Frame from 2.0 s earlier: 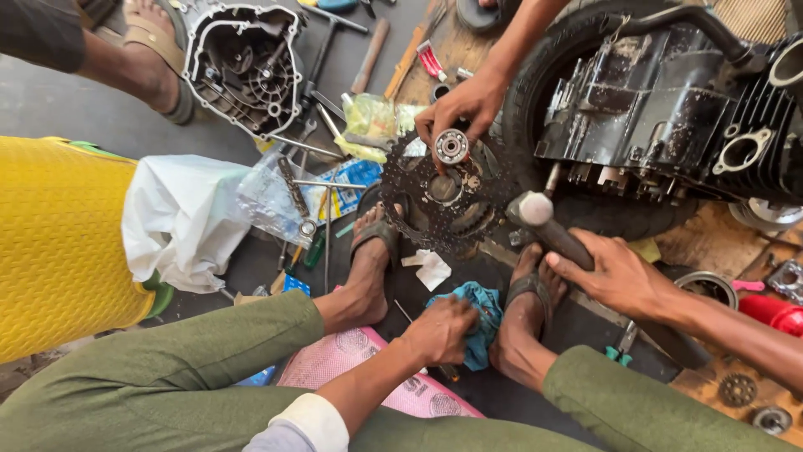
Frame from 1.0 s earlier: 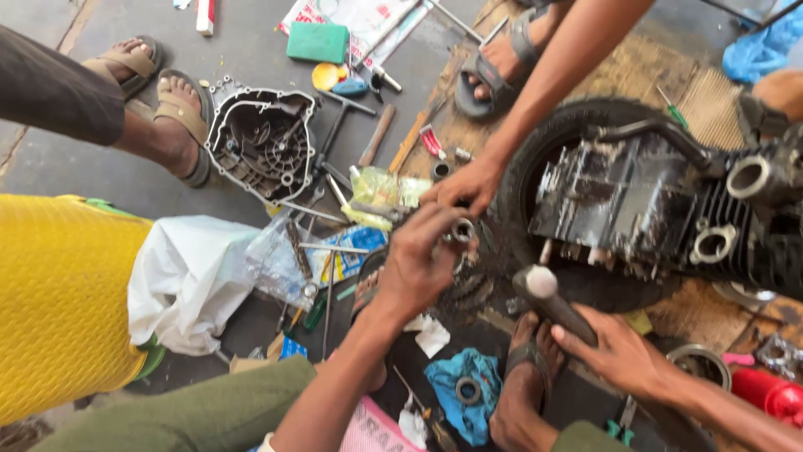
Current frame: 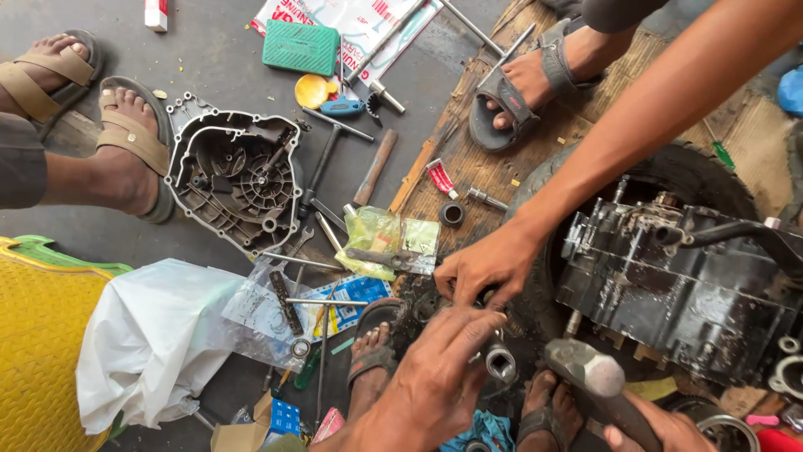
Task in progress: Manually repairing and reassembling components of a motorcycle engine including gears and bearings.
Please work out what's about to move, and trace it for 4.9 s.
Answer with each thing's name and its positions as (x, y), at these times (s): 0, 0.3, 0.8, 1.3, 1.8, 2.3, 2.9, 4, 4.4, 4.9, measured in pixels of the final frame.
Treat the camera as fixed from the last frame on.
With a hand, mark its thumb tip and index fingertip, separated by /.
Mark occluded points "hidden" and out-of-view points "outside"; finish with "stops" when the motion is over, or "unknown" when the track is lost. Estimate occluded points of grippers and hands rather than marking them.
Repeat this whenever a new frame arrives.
short sledge hammer: (610, 403) (629, 378) (601, 415) (589, 417) (588, 412) (574, 382) (603, 380) (574, 406) (525, 374) (598, 367)
long narrow chrome socket: (499, 364) (497, 345) (488, 338) (489, 338) (489, 339) (476, 325) (477, 337) (476, 317) (469, 317) (461, 316)
left hand: (475, 371)/(499, 317) (487, 360)/(497, 315) (496, 352)/(490, 314) (498, 347)/(497, 311) (497, 348)/(502, 316) (488, 338)/(497, 305) (471, 348)/(502, 319) (464, 325)/(492, 300) (475, 333)/(489, 322) (461, 333)/(486, 300)
right hand: (605, 424)/(608, 384) (624, 402)/(616, 369) (617, 450)/outside (592, 448)/outside outside (590, 422)/(582, 438) (611, 409)/(596, 434) (578, 443)/outside (518, 409)/(519, 398) (606, 396)/(596, 427)

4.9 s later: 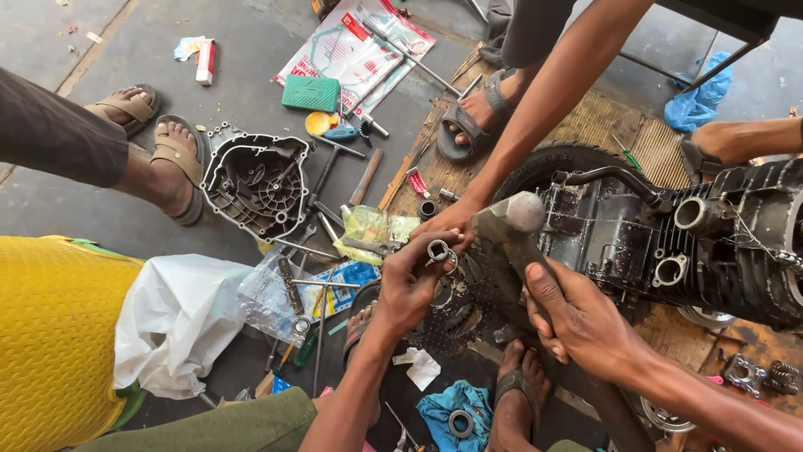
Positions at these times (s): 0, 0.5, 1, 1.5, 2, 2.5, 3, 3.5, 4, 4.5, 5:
short sledge hammer: (524, 255) (519, 260) (506, 274) (493, 272) (523, 258) (507, 265) (585, 305) (527, 276) (531, 276) (512, 271) (492, 282)
long narrow chrome socket: (438, 250) (444, 255) (447, 254) (439, 250) (431, 246) (446, 250) (451, 258) (403, 234) (439, 250) (447, 255) (439, 245)
left hand: (439, 264)/(454, 234) (442, 268)/(463, 241) (438, 266)/(457, 242) (447, 265)/(457, 243) (439, 259)/(448, 234) (435, 262)/(455, 238) (436, 268)/(460, 241) (422, 246)/(427, 224) (439, 261)/(452, 239) (436, 267)/(457, 241) (437, 261)/(450, 236)
right hand: (528, 265)/(531, 304) (522, 270)/(521, 306) (510, 287)/(521, 322) (494, 292)/(493, 302) (525, 267)/(530, 309) (518, 278)/(520, 315) (569, 326)/(544, 329) (519, 288)/(516, 298) (526, 284)/(523, 307) (525, 290)/(523, 319) (496, 302)/(495, 317)

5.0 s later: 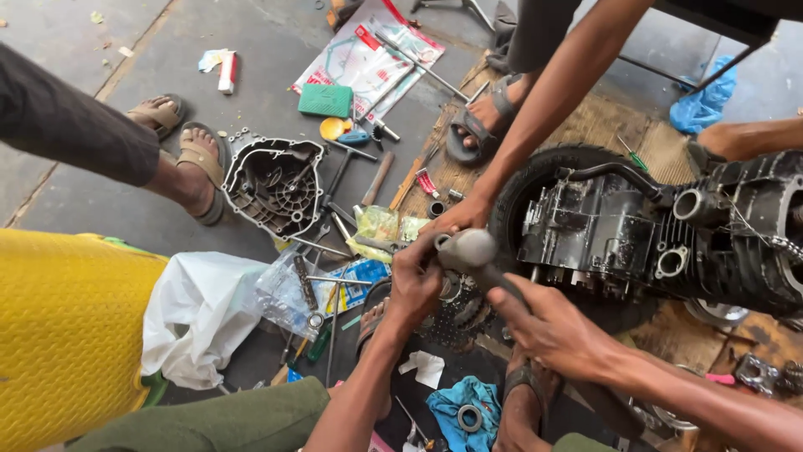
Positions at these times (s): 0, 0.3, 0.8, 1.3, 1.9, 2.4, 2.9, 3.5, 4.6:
short sledge hammer: (491, 277) (534, 294) (527, 332) (530, 333) (534, 340) (533, 339) (537, 343) (559, 304) (471, 258)
long narrow chrome socket: (442, 244) (444, 291) (484, 380) stops
wide dark steel socket: (469, 417) (469, 417) hidden hidden (438, 259) (446, 242) (442, 232) (437, 229) hidden
left hand: (439, 259)/(452, 235) (453, 313)/(448, 309) (476, 387)/(470, 369) (465, 423)/(463, 395) (443, 272)/(435, 231) (446, 266)/(444, 223) (450, 261)/(440, 218) (449, 259)/(442, 226) (454, 266)/(445, 232)
right hand: (493, 295)/(495, 312) (517, 310)/(522, 310) (531, 360)/(538, 349) (538, 359)/(546, 347) (541, 366)/(548, 355) (541, 367)/(545, 359) (544, 369)/(545, 357) (548, 336)/(552, 327) (465, 272)/(489, 282)

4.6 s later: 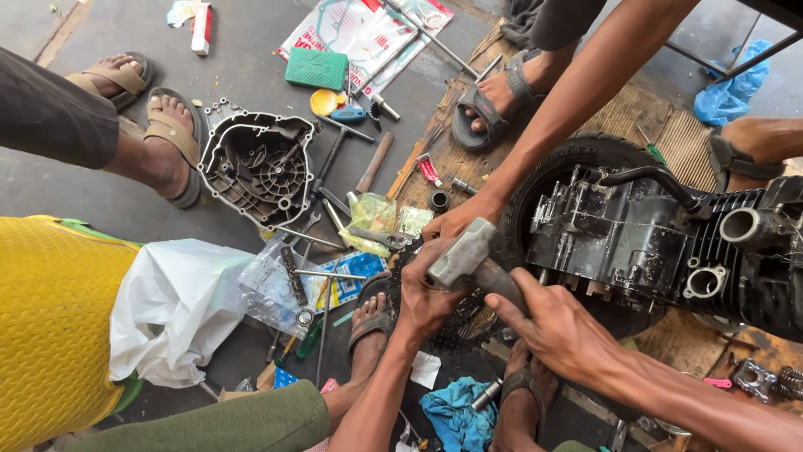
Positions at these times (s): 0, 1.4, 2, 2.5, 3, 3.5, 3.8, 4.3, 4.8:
short sledge hammer: (494, 279) (514, 271) (507, 269) (523, 262) (533, 261) (510, 265) (500, 264) (496, 274) (504, 266)
right hand: (489, 297)/(513, 306) (501, 292)/(522, 273) (498, 293)/(518, 296) (516, 288)/(521, 285) (529, 283)/(535, 272) (504, 285)/(522, 297) (497, 285)/(515, 297) (489, 297)/(517, 311) (493, 290)/(509, 290)

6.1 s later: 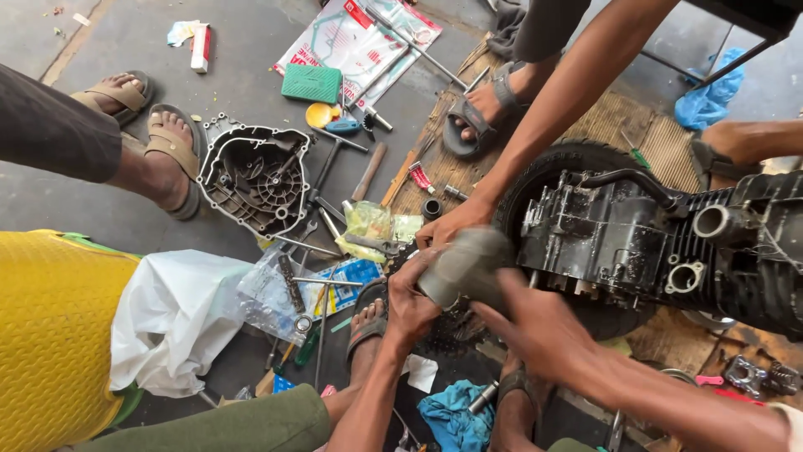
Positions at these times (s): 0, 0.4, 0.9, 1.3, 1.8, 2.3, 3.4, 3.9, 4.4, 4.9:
short sledge hammer: (487, 282) (503, 276) (481, 283) (477, 277) (525, 296) (507, 311) (493, 365) (492, 364) (501, 369) (502, 365)
wide dark steel socket: hidden hidden hidden hidden (448, 264) (449, 260) (417, 267) (392, 339) (420, 300) hidden
camshaft with ball bearings: hidden hidden hidden hidden hidden hidden (430, 257) (450, 320) (444, 275) (449, 258)
left hand: (453, 282)/(448, 248) (454, 286)/(450, 255) (455, 283)/(439, 250) (453, 280)/(441, 248) (449, 284)/(443, 248) (451, 279)/(445, 246) (443, 271)/(425, 237) (438, 364)/(434, 297) (460, 305)/(450, 260) (467, 279)/(460, 240)
right hand: (493, 308)/(490, 282) (496, 303)/(501, 296) (475, 307)/(499, 309) (473, 300)/(497, 274) (491, 316)/(492, 292) (501, 326)/(510, 321) (514, 389)/(513, 347) (512, 387)/(505, 346) (518, 390)/(509, 350) (517, 389)/(516, 353)

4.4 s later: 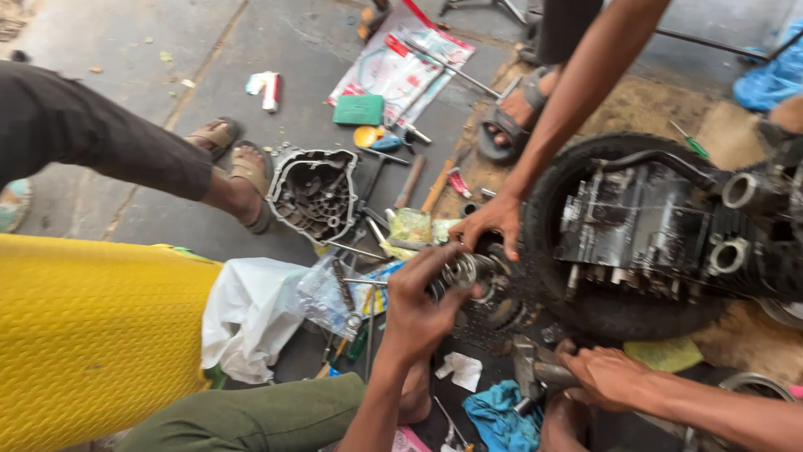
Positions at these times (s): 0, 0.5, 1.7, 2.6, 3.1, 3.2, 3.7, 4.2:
short sledge hammer: (552, 374) (554, 371) (547, 369) (552, 342) (557, 333) (558, 331) (556, 334) (562, 338)
wide dark steel socket: (439, 285) hidden (438, 329) hidden hidden hidden hidden hidden
camshaft with ball bearings: (470, 269) (483, 257) (471, 249) stops
left hand: (476, 291)/(464, 249) (494, 273)/(486, 237) (409, 279)/(470, 301) (514, 413)/(514, 384) (503, 383)/(497, 343) (508, 401)/(510, 359) (496, 437)/(540, 412) (489, 445)/(535, 412)
right hand: (571, 397)/(562, 355) (570, 395)/(569, 359) (564, 393)/(560, 354) (557, 365)/(563, 345) (575, 366)/(567, 322) (586, 364)/(572, 321) stops

